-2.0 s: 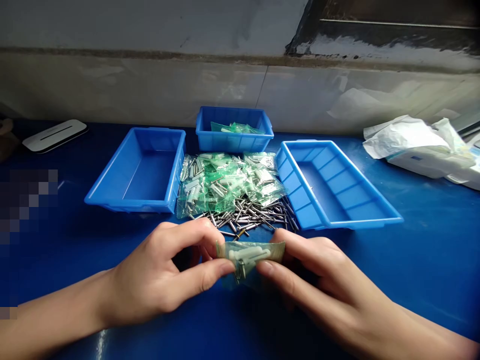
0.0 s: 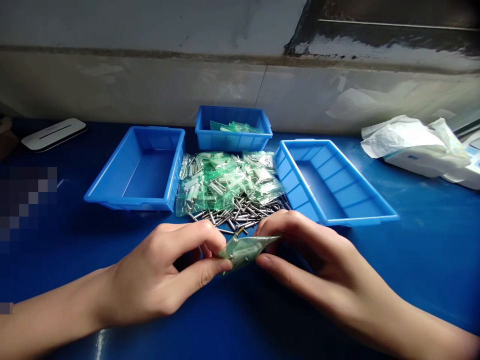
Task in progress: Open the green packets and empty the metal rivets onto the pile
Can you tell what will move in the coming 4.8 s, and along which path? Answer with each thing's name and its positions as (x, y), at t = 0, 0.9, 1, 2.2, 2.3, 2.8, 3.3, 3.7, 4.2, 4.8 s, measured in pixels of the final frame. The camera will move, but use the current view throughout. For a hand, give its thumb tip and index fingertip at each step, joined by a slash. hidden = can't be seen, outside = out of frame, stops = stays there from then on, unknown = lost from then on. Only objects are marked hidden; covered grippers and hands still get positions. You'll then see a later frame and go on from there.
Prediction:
green plastic packet of fasteners: (246, 250) (244, 249) (245, 251) (247, 253) (247, 254) (238, 262) (243, 264) (248, 267) (275, 264) (256, 261)
left hand: (217, 253)/(220, 266) (221, 257)/(232, 256) (222, 257)/(244, 251) (225, 258)/(226, 281) (226, 257)/(228, 280) (238, 293)/(228, 307) (239, 297)/(230, 302) (240, 302)/(232, 298) (236, 323)/(254, 281) (220, 257)/(219, 278)
right hand: (258, 255)/(255, 248) (256, 257)/(248, 266) (259, 258)/(248, 264) (259, 262)/(273, 301) (257, 265)/(273, 300) (248, 293)/(247, 291) (246, 288)/(248, 294) (247, 285)/(247, 292) (245, 297)/(241, 280) (267, 262)/(261, 258)

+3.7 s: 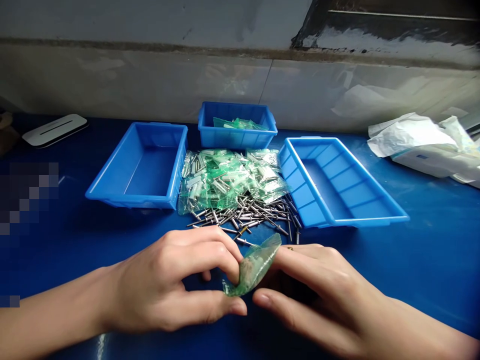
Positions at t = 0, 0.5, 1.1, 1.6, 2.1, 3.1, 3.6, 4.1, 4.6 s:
green plastic packet of fasteners: (253, 267) (281, 265) (262, 261) (254, 260) (259, 252) (272, 267) (264, 255) (240, 239) (263, 244)
left hand: (246, 303)/(237, 299) (241, 324)/(259, 282) (224, 256)/(223, 278) (233, 265)/(256, 221) (235, 285)/(257, 252) (238, 294)/(266, 294) (228, 252)/(237, 262) (225, 258)/(246, 213) (229, 246)/(246, 213)
right hand: (253, 286)/(252, 293) (250, 298)/(247, 280) (272, 262)/(267, 259) (272, 267)/(260, 281) (259, 258)/(258, 301) (257, 308)/(247, 307) (279, 254)/(271, 258) (266, 260)/(248, 251) (265, 258)/(246, 261)

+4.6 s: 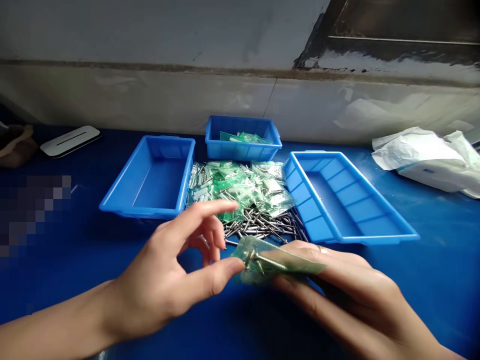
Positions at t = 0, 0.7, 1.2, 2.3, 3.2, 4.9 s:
green plastic packet of fasteners: (271, 261) (245, 132) (249, 130) stops
green plastic packet of fasteners: hidden hidden (266, 180) (249, 276) (236, 298) (256, 296)
left hand: (237, 261)/(255, 230) (222, 274)/(239, 288) (228, 278)/(241, 291) (246, 283)/(252, 290) (221, 301)/(229, 307) (247, 283)/(235, 301)
right hand: (274, 275)/(256, 280) (257, 140)/(254, 139) (257, 182)/(254, 179) (271, 289)/(268, 295) (261, 299)/(249, 300) (298, 299)/(277, 291)

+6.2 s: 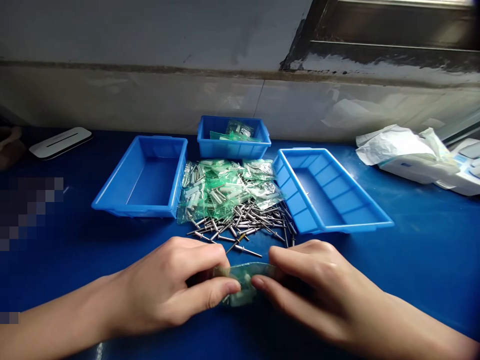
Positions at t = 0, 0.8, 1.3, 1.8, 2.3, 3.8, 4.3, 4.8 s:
green plastic packet of fasteners: (244, 282) (255, 264) (251, 267) (248, 266) (243, 269) (253, 253) (257, 258) (253, 253)
left hand: (228, 275)/(213, 297) (231, 273)/(241, 240) (240, 279)/(236, 271) (237, 274)/(232, 292) (230, 260)/(207, 293) (215, 242)/(229, 236) (225, 270)/(255, 273) (223, 254)/(239, 225)
right hand: (257, 273)/(296, 305) (272, 284)/(274, 313) (263, 276)/(252, 303) (262, 271)/(258, 303) (259, 270)/(266, 315) (280, 245)/(265, 249) (265, 310)/(229, 281) (253, 261)/(246, 262)

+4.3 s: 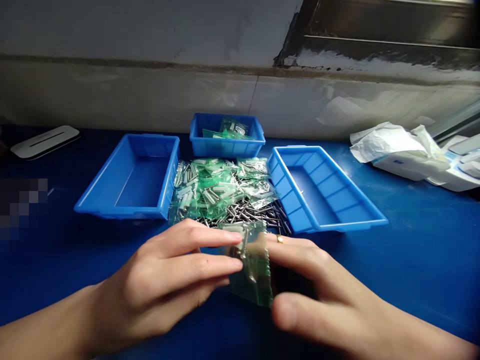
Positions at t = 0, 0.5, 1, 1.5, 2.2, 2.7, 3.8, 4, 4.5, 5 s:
green plastic packet of fasteners: (249, 262) (246, 257) (240, 264) (240, 264) (238, 263) (232, 261) (247, 258) (247, 258) (242, 254) (253, 260)
left hand: (217, 274)/(248, 278) (215, 257)/(230, 227) (217, 264)/(233, 272) (218, 261)/(224, 276) (222, 265)/(229, 273) (226, 280)/(228, 293) (218, 261)/(228, 269) (218, 262)/(225, 268) (221, 275)/(233, 284) (218, 267)/(234, 238)
right hand: (253, 322)/(220, 287) (246, 264)/(238, 266) (246, 265)/(254, 286) (244, 264)/(256, 285) (251, 260)/(262, 251) (240, 287)/(241, 280) (254, 256)/(252, 262) (253, 255)/(260, 274) (245, 282)/(260, 283) (263, 278)/(250, 295)

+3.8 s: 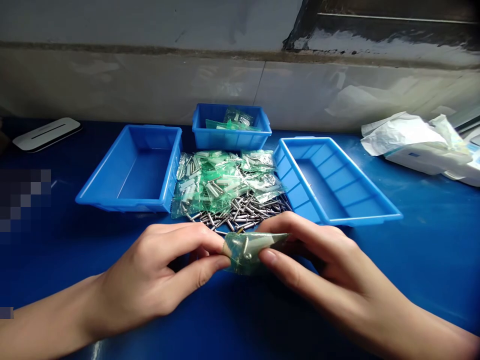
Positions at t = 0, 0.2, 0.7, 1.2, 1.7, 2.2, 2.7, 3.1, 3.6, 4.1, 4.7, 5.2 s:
green plastic packet of fasteners: (251, 251) (251, 252) (245, 247) (258, 254) (251, 250) (247, 249) (257, 259) (252, 252) (242, 249) stops
left hand: (221, 254)/(231, 262) (221, 255)/(228, 261) (224, 268)/(236, 277) (220, 260)/(237, 230) (220, 259)/(232, 266) (217, 260)/(227, 269) (229, 290)/(247, 298) (223, 260)/(239, 251) (224, 260)/(226, 272) (219, 258)/(224, 269) (225, 265)/(221, 265) (225, 264)/(230, 255)
right hand: (259, 250)/(256, 255) (257, 249)/(265, 267) (249, 275)/(264, 276) (267, 272)/(254, 289) (258, 258)/(251, 266) (256, 254)/(259, 269) (242, 313)/(255, 298) (270, 269)/(259, 292) (255, 258)/(260, 266) (259, 269)/(250, 264) (254, 266)/(252, 265) (252, 257)/(255, 267)

